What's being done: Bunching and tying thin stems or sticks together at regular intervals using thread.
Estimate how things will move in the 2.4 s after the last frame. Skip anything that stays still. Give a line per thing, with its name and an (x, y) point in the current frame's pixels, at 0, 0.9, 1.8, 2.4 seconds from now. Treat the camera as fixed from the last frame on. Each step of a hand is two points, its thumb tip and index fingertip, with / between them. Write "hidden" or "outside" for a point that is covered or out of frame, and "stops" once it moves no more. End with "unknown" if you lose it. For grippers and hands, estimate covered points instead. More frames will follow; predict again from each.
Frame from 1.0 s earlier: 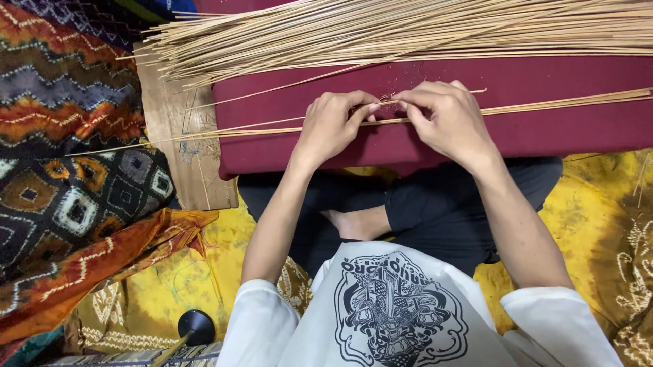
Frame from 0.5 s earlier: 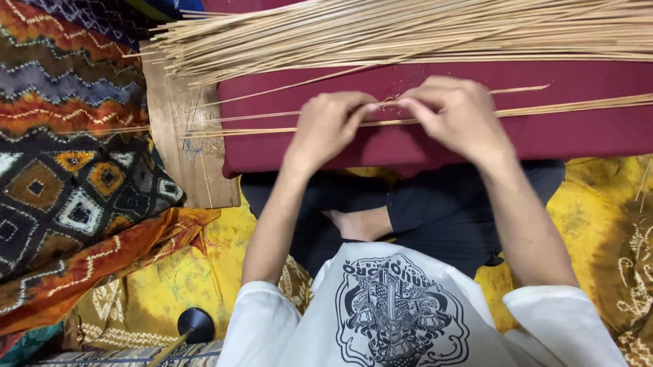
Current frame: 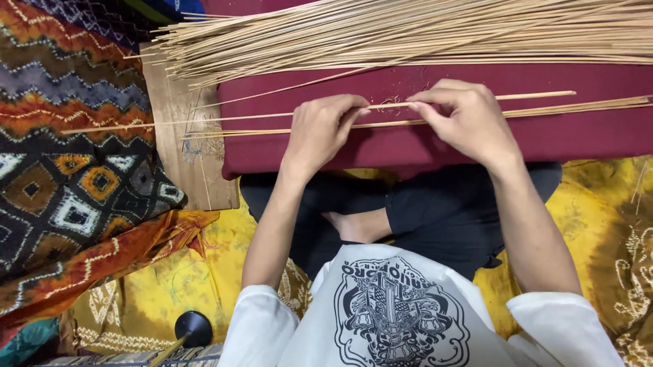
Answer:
right hand: (419, 111)/(410, 103) (419, 104)/(408, 103) (405, 99)/(407, 99) (407, 105)/(402, 101)

